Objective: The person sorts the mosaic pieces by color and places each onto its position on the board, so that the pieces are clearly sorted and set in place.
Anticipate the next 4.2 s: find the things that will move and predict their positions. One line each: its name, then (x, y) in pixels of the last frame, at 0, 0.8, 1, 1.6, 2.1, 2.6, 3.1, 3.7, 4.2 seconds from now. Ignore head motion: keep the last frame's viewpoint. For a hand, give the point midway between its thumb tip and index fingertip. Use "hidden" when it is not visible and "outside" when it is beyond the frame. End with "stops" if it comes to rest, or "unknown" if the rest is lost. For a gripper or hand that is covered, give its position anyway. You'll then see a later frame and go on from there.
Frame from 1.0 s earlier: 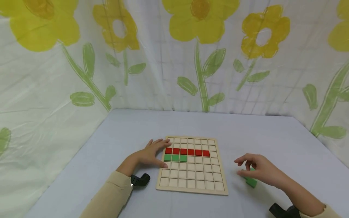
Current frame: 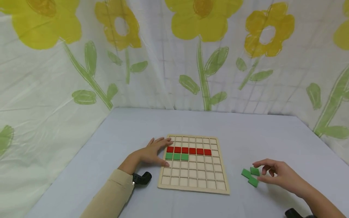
green square mosaic tile: (255, 171) (255, 171) (254, 172) (255, 173) (256, 171) (248, 161) (231, 155) (216, 153) (206, 150)
right hand: (254, 172) (254, 173) (253, 173) (253, 174) (255, 172) (247, 162) (229, 157) (214, 155) (204, 153)

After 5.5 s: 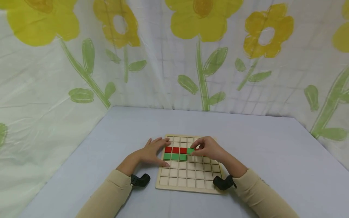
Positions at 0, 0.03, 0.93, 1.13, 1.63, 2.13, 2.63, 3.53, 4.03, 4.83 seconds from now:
right hand: (189, 152) (189, 153) (189, 159) (189, 159) (189, 159) (189, 159) (189, 158) (206, 159) (218, 166) (235, 172)

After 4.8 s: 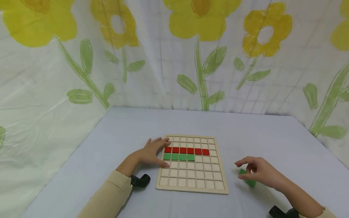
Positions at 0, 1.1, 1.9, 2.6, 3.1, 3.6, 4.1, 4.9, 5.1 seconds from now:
green square mosaic tile: (251, 183) (251, 181) (251, 183) (248, 176) (238, 170) (225, 166) (212, 160) (201, 157) (200, 157)
right hand: (235, 171) (247, 181) (249, 185) (245, 178) (235, 171) (222, 167) (209, 161) (198, 159) (198, 158)

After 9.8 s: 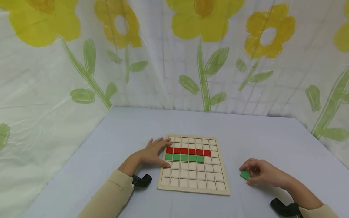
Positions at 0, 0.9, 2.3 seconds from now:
green square mosaic tile: (245, 175) (245, 177) (228, 164)
right hand: (241, 176) (244, 178) (226, 165)

